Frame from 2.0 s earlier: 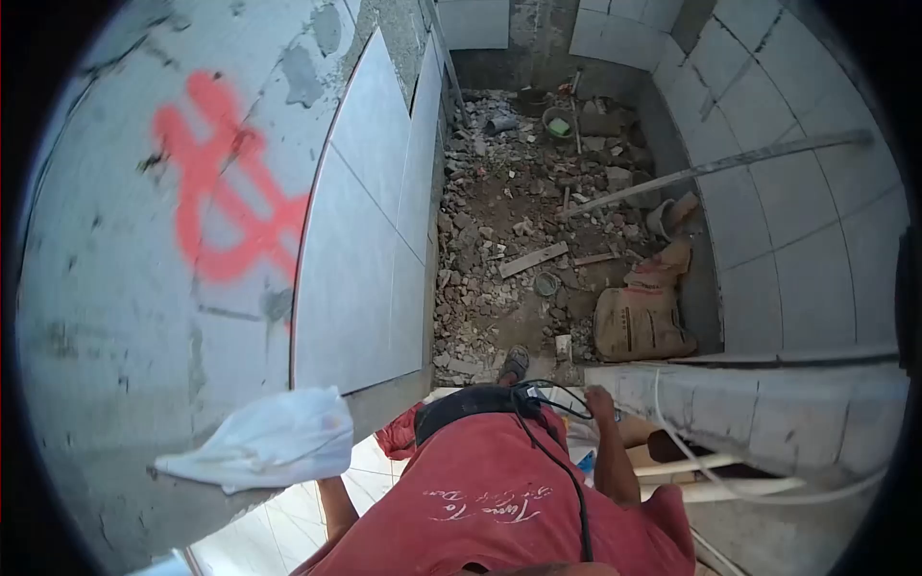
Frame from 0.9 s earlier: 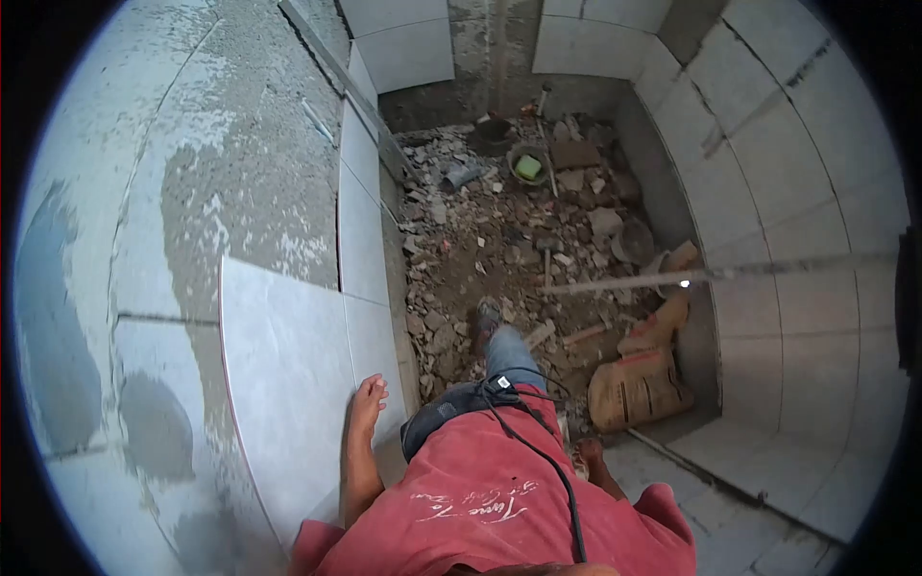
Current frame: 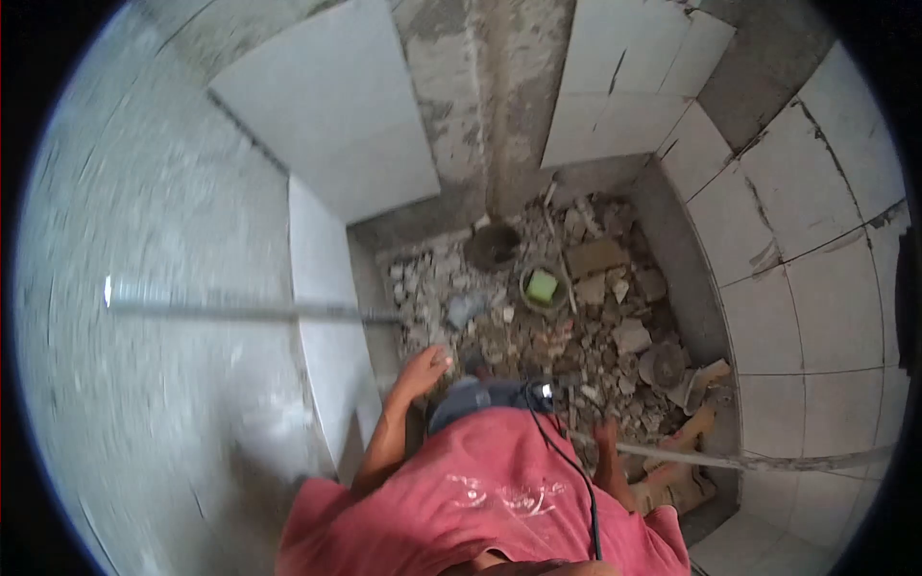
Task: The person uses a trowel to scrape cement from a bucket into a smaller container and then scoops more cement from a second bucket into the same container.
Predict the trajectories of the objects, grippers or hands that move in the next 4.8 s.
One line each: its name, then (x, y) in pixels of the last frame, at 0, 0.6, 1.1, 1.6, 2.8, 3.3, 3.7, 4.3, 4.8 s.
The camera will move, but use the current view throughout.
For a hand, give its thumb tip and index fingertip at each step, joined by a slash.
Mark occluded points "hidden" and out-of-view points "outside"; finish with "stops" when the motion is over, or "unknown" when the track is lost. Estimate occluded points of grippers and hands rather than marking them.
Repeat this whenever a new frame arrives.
grey cement bucket with wire handle: (491, 246) (491, 246) (491, 246) (500, 244) (498, 221) (511, 224) (533, 233) (665, 244) (707, 268)
trowel with wooden handle: hidden (502, 236) (502, 236) (508, 239) (510, 192) (537, 208) (566, 232) (693, 259) (737, 284)
left hand: (446, 358)/(443, 347) (409, 379)/(407, 377) (459, 453)/(462, 464) (441, 413)/(444, 423) (492, 247)/(459, 240) (498, 206)/(471, 192) (522, 208)/(517, 200) (664, 217)/(656, 214) (695, 241)/(694, 234)
right hand: (594, 415)/(599, 417) (559, 272)/(564, 270) (514, 240)/(524, 231) (516, 249)/(517, 250) (526, 200)/(524, 209) (563, 222)/(562, 229) (596, 270)/(591, 255) (720, 279)/(713, 277) (750, 293)/(751, 292)

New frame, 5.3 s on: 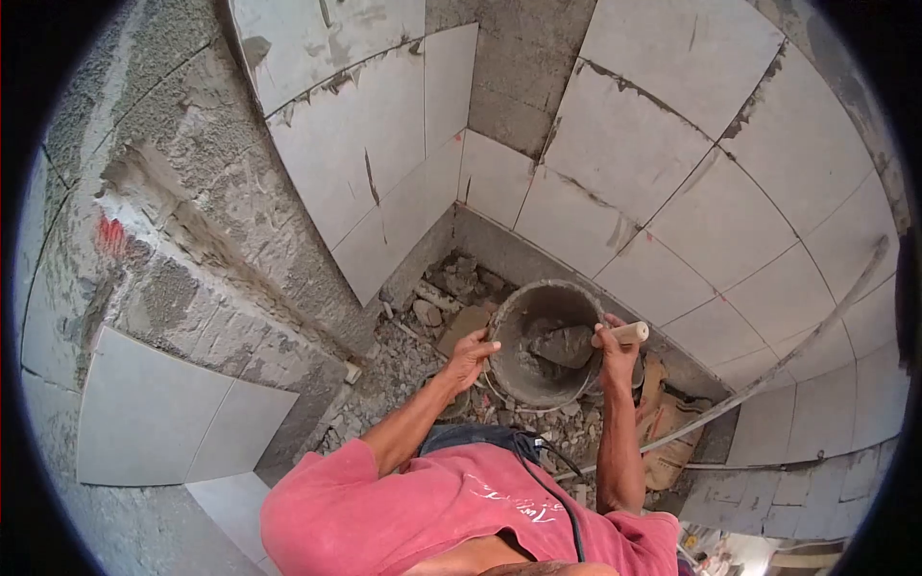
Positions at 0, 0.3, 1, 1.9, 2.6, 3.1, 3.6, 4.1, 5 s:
grey cement bucket with wire handle: (546, 344) (522, 331) (476, 318) (467, 320) (476, 304) (487, 307) (492, 321) (506, 335) (553, 343)
trowel with wooden handle: (586, 341) (557, 334) (492, 357) (507, 310) (481, 337) (493, 307) (504, 321) (522, 347) (558, 365)
left hand: (495, 343)/(489, 324) (478, 352)/(465, 315) (450, 325)/(440, 294) (453, 318)/(448, 286) (440, 309)/(437, 278) (449, 309)/(441, 280) (455, 316)/(453, 290) (475, 324)/(475, 301) (536, 333)/(536, 312)
right hand: (600, 329)/(606, 320) (584, 318)/(590, 314) (525, 364)/(508, 363) (526, 340)/(528, 315) (503, 366)/(504, 361) (506, 352)/(511, 328) (526, 374)/(519, 344) (529, 394)/(534, 363) (567, 405)/(572, 380)

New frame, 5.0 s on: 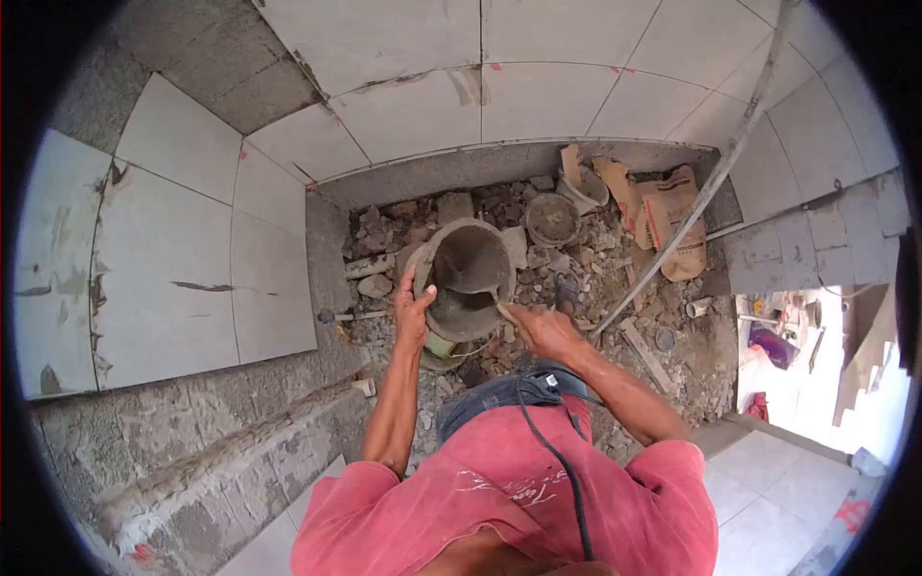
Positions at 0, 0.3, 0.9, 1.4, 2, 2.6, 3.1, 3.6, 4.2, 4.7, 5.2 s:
grey cement bucket with wire handle: (462, 279) (502, 227) (563, 187) (561, 204) (529, 226) (529, 236) (528, 247) (525, 232) (536, 205) (546, 191) (529, 217)
trowel with wooden handle: (487, 295) (532, 221) (569, 221) (556, 245) (584, 225) (582, 215) (598, 226) (589, 220) (554, 211) (544, 221) (581, 218)
left hand: (435, 288)/(421, 262) (490, 236)/(471, 214) (557, 196)/(552, 173) (547, 204)/(538, 187) (513, 227)/(498, 220) (512, 241)/(498, 233) (514, 253)/(500, 246) (511, 237)/(497, 230) (532, 205)/(521, 194) (533, 200)/(526, 185) (513, 218)/(501, 210)
right hand: (528, 329)/(514, 300) (562, 249)/(556, 226) (594, 232)/(589, 223) (583, 257)/(575, 256) (602, 237)/(600, 233) (602, 237)/(598, 224) (627, 240)/(623, 230) (603, 243)/(605, 236) (577, 234)/(564, 213) (565, 233)/(558, 233) (596, 236)/(592, 235)

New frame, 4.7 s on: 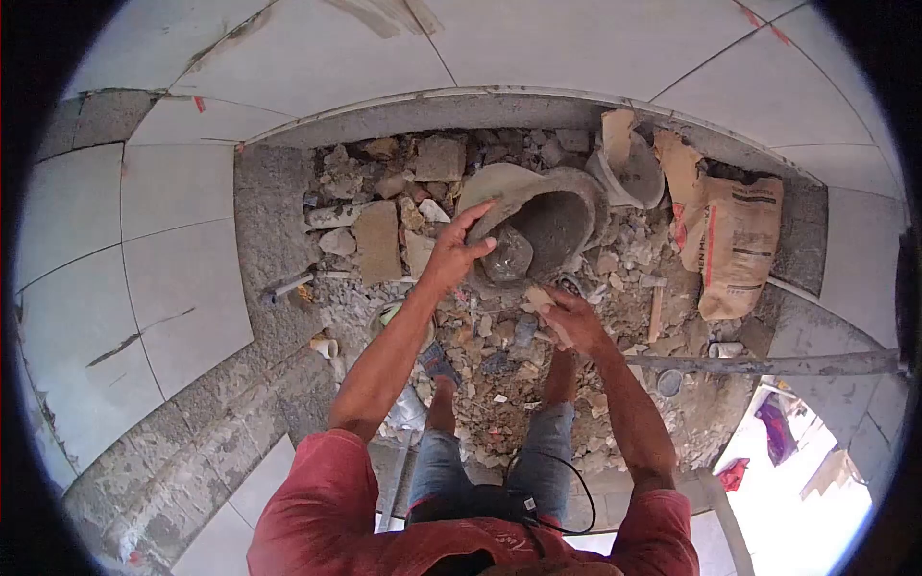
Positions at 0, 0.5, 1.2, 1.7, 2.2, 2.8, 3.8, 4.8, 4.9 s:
grey cement bucket with wire handle: (530, 228) (505, 243) (512, 250) (515, 321) (372, 534) (241, 564) (247, 562) (197, 543) (197, 548)
trowel with wooden handle: (519, 271) (596, 259) (588, 267) (493, 360) outside outside outside outside outside
left hand: (496, 244)/(494, 207) (472, 246)/(458, 222) (478, 256)/(462, 232) (454, 340)/(445, 282) (278, 519)/(240, 450) (201, 540)/(163, 494) (193, 536)/(163, 506) (187, 526)/(154, 481) (187, 527)/(153, 483)
right hand: (545, 311)/(540, 291) (608, 305)/(605, 288) (607, 321)/(617, 292) (521, 440)/(534, 394) outside outside outside outside outside

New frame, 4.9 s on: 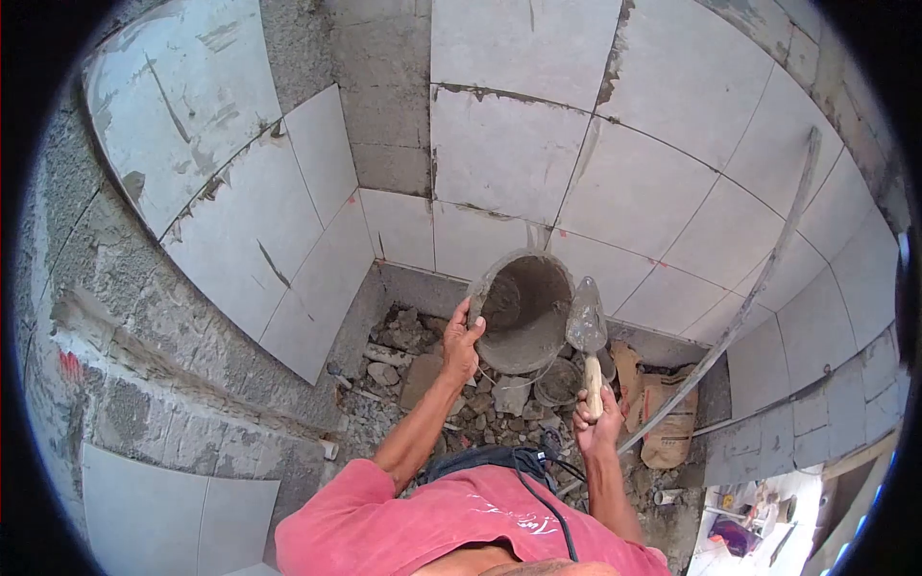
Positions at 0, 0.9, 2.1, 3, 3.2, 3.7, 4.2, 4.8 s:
grey cement bucket with wire handle: (521, 310) (508, 328) (479, 325) (512, 336) (522, 331) (534, 330) (510, 371) (522, 370)
trowel with wooden handle: (588, 336) (562, 345) (597, 318) (529, 368) (519, 368) (532, 364) (592, 368) (579, 370)
left hand: (483, 320)/(474, 296) (457, 302)/(464, 282) (442, 308)/(449, 287) (504, 321)/(510, 305) (507, 323)/(510, 305) (512, 338)/(508, 318) (486, 369)/(476, 356) (500, 367)/(489, 359)
right hand: (606, 388)/(598, 375) (626, 384)/(618, 359) (648, 342)/(656, 338) (554, 375)/(554, 373) (547, 383)/(543, 387) (557, 389)/(544, 389) (591, 396)/(598, 390) (581, 403)/(588, 391)

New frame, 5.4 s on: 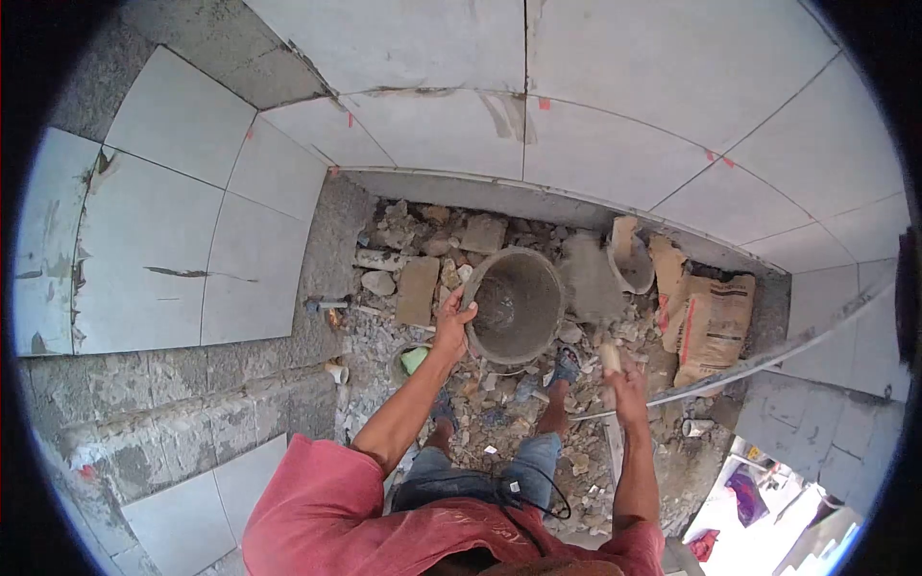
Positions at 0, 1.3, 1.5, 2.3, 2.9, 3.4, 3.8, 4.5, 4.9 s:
grey cement bucket with wire handle: (511, 305) (482, 325) (474, 328) (455, 334) (464, 340) (455, 332) (464, 328) (471, 332) (458, 335)
trowel with wooden handle: (596, 302) (494, 338) (492, 367) (499, 372) (514, 330) (505, 349) (516, 333) (511, 334) (479, 379)
left hand: (479, 305)/(469, 285) (421, 320)/(423, 279) (413, 319)/(414, 276) (400, 327)/(399, 283) (419, 338)/(417, 291) (419, 335)/(414, 282) (427, 331)/(422, 280) (409, 331)/(404, 280) (396, 328)/(392, 278)
right hand: (607, 370)/(608, 356) (534, 425)/(527, 386) (542, 434)/(527, 398) (542, 429)/(532, 393) (547, 420)/(541, 381) (537, 430)/(533, 390) (530, 415)/(532, 375) (522, 424)/(527, 385) (531, 450)/(510, 417)

